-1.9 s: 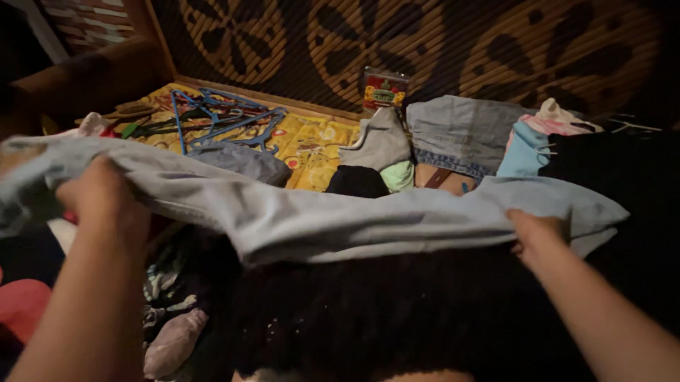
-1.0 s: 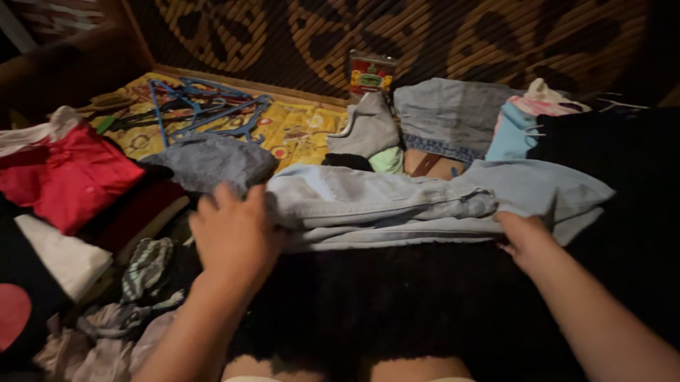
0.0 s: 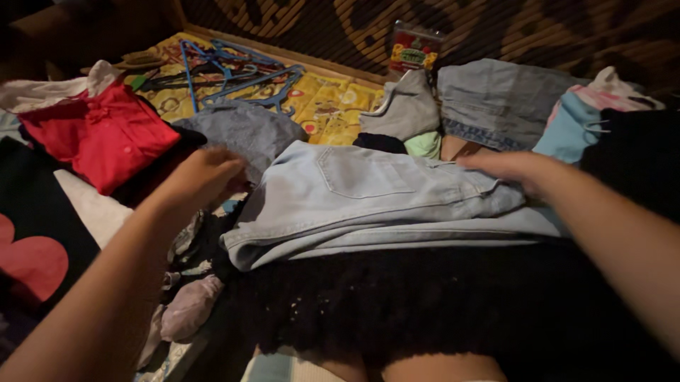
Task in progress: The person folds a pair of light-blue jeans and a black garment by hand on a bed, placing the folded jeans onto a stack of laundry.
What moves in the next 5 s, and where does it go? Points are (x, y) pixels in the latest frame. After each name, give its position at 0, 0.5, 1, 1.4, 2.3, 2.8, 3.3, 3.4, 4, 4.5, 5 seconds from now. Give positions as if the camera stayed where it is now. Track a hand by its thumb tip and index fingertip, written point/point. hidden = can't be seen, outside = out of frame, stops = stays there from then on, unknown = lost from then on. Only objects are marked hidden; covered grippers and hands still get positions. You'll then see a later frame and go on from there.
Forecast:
light-blue jeans: (382, 207) (389, 218) (386, 221) (382, 206) (395, 197) (410, 202) (412, 199) (410, 199) (421, 205) (300, 205) (283, 210)
left hand: (242, 165)/(246, 174) (288, 154)/(285, 166) (284, 151)/(269, 159) (274, 143)/(259, 131) (247, 170)/(260, 180) (277, 191)/(268, 181) (375, 219)/(351, 209) (399, 220)/(374, 203) (430, 214)/(418, 201) (221, 176)/(214, 180) (132, 204)/(140, 207)
right hand: (461, 160)/(470, 175) (472, 184)/(482, 190) (480, 184)/(487, 193) (483, 186)/(487, 179) (378, 248)/(378, 204) (431, 232)/(415, 204) (415, 238)/(408, 207) (432, 215)/(419, 198) (475, 202)/(470, 199) (408, 230)/(406, 213) (388, 243)/(385, 214)

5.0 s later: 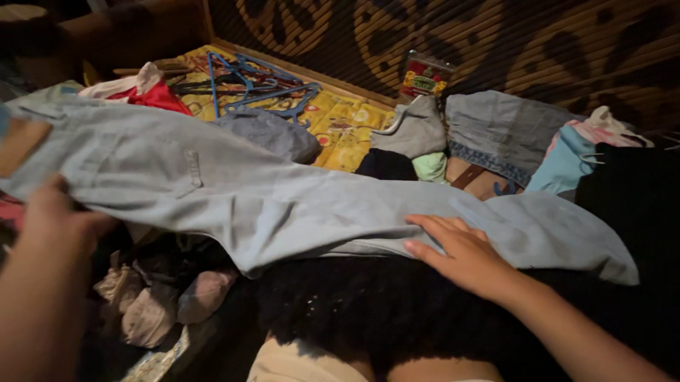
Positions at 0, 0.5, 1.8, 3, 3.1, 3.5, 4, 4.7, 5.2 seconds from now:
light-blue jeans: (308, 212) (305, 211) (342, 214) (327, 208) (320, 204) (311, 200) (306, 189) (297, 188) (312, 188)
left hand: (169, 198)/(174, 202) (173, 198)/(185, 198) (489, 255)/(490, 244) (253, 266)/(277, 227) (250, 250)/(267, 221) (148, 159)/(153, 131) (136, 90)/(134, 77) (212, 202)/(222, 194) (261, 206)/(261, 198)
right hand: (409, 249)/(406, 223) (374, 246)/(362, 220) (611, 240)/(612, 232) (351, 260)/(333, 212) (347, 256)/(328, 208) (328, 211)/(327, 201) (314, 232)/(321, 216) (333, 251)/(310, 216) (337, 239)/(335, 206)

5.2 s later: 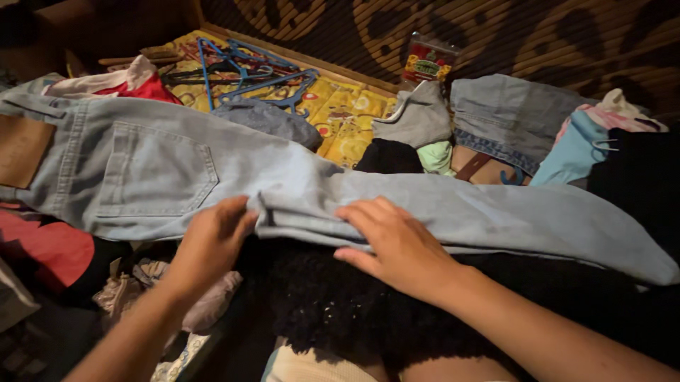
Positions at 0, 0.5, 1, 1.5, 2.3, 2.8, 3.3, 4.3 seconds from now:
light-blue jeans: (313, 196) (316, 197) (312, 194) (311, 189) (313, 192) (315, 194) (324, 195) (335, 192)
left hand: (257, 216)/(256, 207) (253, 197)/(242, 187) (230, 221)/(226, 219) (216, 198)/(212, 196) (234, 212)/(233, 205) (297, 210)/(271, 181) (277, 188)/(269, 191) (517, 216)/(515, 204)
right hand: (344, 255)/(340, 217) (364, 210)/(369, 212) (365, 219)/(357, 218) (334, 243)/(318, 208) (336, 241)/(320, 210) (342, 242)/(332, 208) (583, 249)/(574, 219) (658, 246)/(651, 232)

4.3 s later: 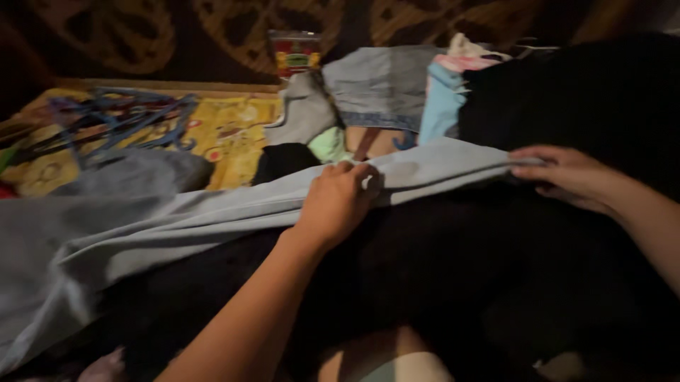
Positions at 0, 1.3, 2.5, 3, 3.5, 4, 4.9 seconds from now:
light-blue jeans: (202, 223) (286, 206) (243, 213) (247, 208) (247, 221) (250, 165) (250, 211)
left hand: (374, 190)/(371, 178) (468, 170)/(466, 178) (126, 249)/(76, 260) (136, 250)/(116, 262) (122, 296)/(76, 280) (64, 237)/(74, 246) (116, 297)/(111, 268)
right hand: (513, 171)/(510, 159) (518, 175)/(513, 162) (505, 88)/(499, 102) (522, 91)/(517, 106) (532, 87)/(531, 96) (525, 45)/(518, 59) (528, 150)/(518, 134)

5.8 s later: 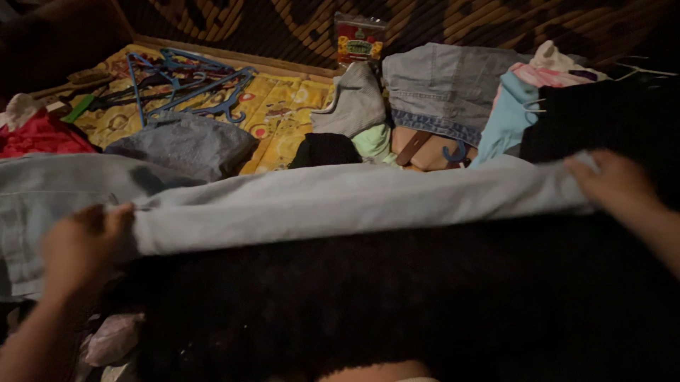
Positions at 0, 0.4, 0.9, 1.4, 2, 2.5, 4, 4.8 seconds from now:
light-blue jeans: (271, 210) (269, 205) (270, 207) (265, 205) (197, 218) (196, 211) (265, 172) (299, 222)
left hand: (125, 204)/(113, 213) (184, 219)/(166, 204) (385, 228)/(388, 216) (381, 239)/(365, 200) (389, 246)/(374, 213) (322, 266)/(323, 245) (103, 155)/(123, 137) (361, 181)/(336, 178)
right hand: (568, 162)/(583, 166) (540, 193)/(566, 189) (565, 195)/(566, 206) (506, 122)/(495, 135) (250, 226)/(243, 193) (363, 180)/(375, 182) (545, 171)/(542, 170) (452, 243)/(449, 211)

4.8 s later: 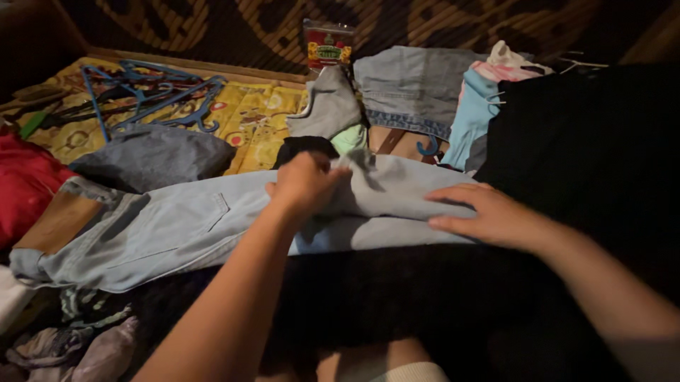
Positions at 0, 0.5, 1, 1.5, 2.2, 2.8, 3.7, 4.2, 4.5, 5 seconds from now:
light-blue jeans: (292, 218) (295, 217) (299, 225) (295, 233) (285, 218) (261, 225) (257, 224) (259, 224) (280, 197) (285, 207)
left hand: (351, 173)/(325, 173) (332, 170)/(291, 156) (341, 158)/(334, 152) (313, 154)/(305, 160) (341, 175)/(306, 157) (281, 180)/(272, 154) (305, 239)/(282, 212) (333, 264)/(314, 226) (320, 199)/(316, 167) (320, 266)/(283, 214)
right hand: (440, 225)/(433, 197) (408, 217)/(394, 212) (365, 161)/(362, 152) (379, 168)/(382, 156) (363, 181)/(359, 176) (355, 249)/(352, 202) (487, 225)/(480, 204) (388, 194)/(367, 201) (441, 154)/(425, 152) (363, 105)/(362, 99)

